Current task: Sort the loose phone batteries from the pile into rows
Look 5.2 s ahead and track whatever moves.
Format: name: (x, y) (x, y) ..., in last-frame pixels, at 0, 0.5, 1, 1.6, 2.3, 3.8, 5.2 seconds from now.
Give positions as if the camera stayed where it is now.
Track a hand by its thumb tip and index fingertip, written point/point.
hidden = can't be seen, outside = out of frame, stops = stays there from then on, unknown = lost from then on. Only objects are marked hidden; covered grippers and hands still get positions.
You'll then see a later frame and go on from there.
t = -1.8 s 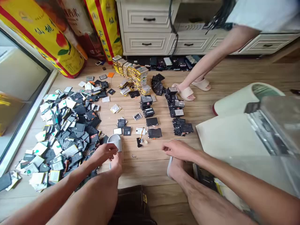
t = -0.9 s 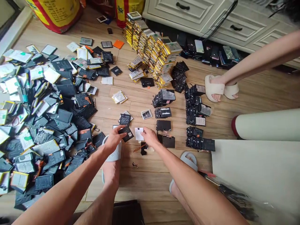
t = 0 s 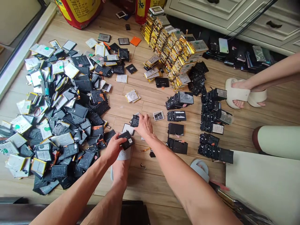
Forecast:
black battery with small QR label: (126, 140) (123, 142) (123, 134) (123, 130) (123, 129) hidden hidden
black battery with printed text: (135, 121) (134, 129) (133, 129) (133, 129) (134, 128) hidden hidden
left hand: (128, 139)/(124, 137) (125, 140)/(124, 136) (129, 129)/(128, 125) (128, 125)/(129, 123) (128, 126)/(128, 124) unknown
right hand: (134, 127)/(139, 116) (137, 135)/(136, 124) (135, 135)/(136, 125) (135, 135)/(135, 126) (140, 126)/(136, 124) unknown

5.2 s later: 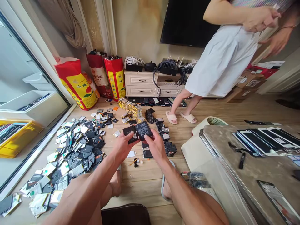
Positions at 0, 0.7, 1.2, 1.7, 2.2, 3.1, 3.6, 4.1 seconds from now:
black battery with small QR label: (130, 134) (128, 133) (128, 138) (129, 138) (117, 146) (123, 166) stops
black battery with printed text: (143, 130) (143, 130) (141, 137) (146, 138) (159, 135) (145, 136) stops
left hand: (135, 131)/(133, 128) (133, 129)/(132, 126) (136, 135)/(133, 131) (134, 141)/(133, 135) (118, 137)/(121, 141) (121, 159)/(127, 161) stops
right hand: (145, 135)/(144, 131) (147, 133)/(147, 127) (142, 145)/(142, 128) (146, 145)/(147, 132) (158, 141)/(159, 133) (148, 139)/(145, 133) stops

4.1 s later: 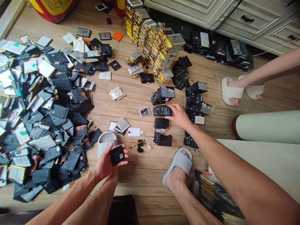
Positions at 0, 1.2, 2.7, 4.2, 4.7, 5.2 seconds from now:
black battery with small QR label: (117, 154) hidden (117, 143) (129, 127) (115, 149) (110, 151)
black battery with printed text: (163, 111) (116, 141) hidden (164, 98) (165, 92) (166, 91)
right hand: (166, 117)/(166, 106) (115, 149)/(121, 137) (121, 143)/(124, 141) (162, 108)/(158, 91) (167, 99)/(163, 84) (163, 98)/(162, 82)

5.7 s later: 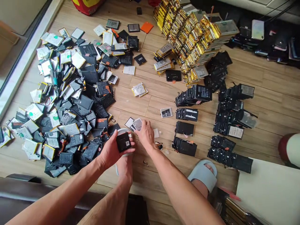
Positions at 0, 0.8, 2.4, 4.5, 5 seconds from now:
black battery with small QR label: (123, 142) (126, 138) hidden (126, 136) (129, 136)
silver-grey battery: (138, 124) (142, 135) (151, 141) (145, 141) (132, 134)
left hand: (118, 130)/(131, 133) (135, 135)/(132, 134) unknown
right hand: (136, 130)/(140, 123) (143, 136)/(145, 138) (149, 140)/(150, 136) (146, 140)/(143, 137) (135, 140)/(133, 131)

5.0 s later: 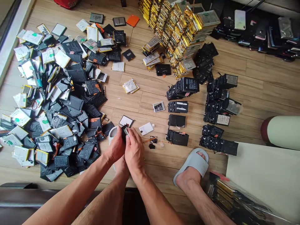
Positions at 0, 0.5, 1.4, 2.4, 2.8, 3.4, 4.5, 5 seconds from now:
black battery with small QR label: (124, 133) (124, 132) hidden hidden hidden hidden (139, 88) (141, 98)
silver-grey battery: (127, 131) (126, 133) (120, 132) (121, 131) (125, 130) (127, 130) (146, 84) (147, 94)
white battery with black label: (159, 107) (159, 107) (156, 107) (139, 121) (129, 128) (128, 130) (161, 61) (216, 18)
left hand: (119, 125)/(129, 127) (121, 127)/(127, 124) (110, 120)/(123, 118) (113, 120)/(124, 120) (120, 122)/(125, 120) (125, 125)/(127, 121) (145, 80)/(139, 77) (147, 93)/(141, 89)
right hand: (129, 136)/(127, 128) (126, 140)/(126, 129) (157, 111)/(155, 102) (140, 123)/(141, 124) (135, 133)/(132, 128) (126, 139)/(128, 129) (162, 70)/(161, 67) (223, 15)/(221, 22)

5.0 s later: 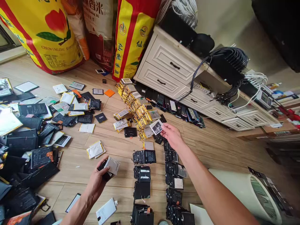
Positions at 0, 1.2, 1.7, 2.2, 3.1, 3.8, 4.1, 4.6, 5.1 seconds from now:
black battery with small QR label: (105, 171) (102, 172) (105, 170) (104, 169) (111, 161) (120, 156) (121, 156) (119, 150) (107, 157)
silver-grey battery: (112, 166) (110, 165) (112, 163) (111, 161) (148, 111) (126, 139) (127, 137) (146, 105) (146, 104)
white battery with black label: (157, 127) (149, 105) (146, 104) (144, 104) hidden hidden hidden hidden hidden
left hand: (112, 167)/(107, 156) (107, 165)/(104, 158) (109, 163)/(107, 156) (109, 161)/(107, 153) (115, 153)/(113, 146) (123, 139)/(125, 139) (124, 141)/(124, 142) (123, 139)/(122, 132) (112, 146)/(112, 141)
right hand: (160, 126)/(161, 125) (152, 106)/(154, 105) (143, 107)/(150, 103) (144, 107)/(146, 103) (150, 113)/(152, 110) (135, 141)/(133, 145) (126, 144)/(128, 135) (142, 110)/(146, 103) (146, 108)/(148, 108)

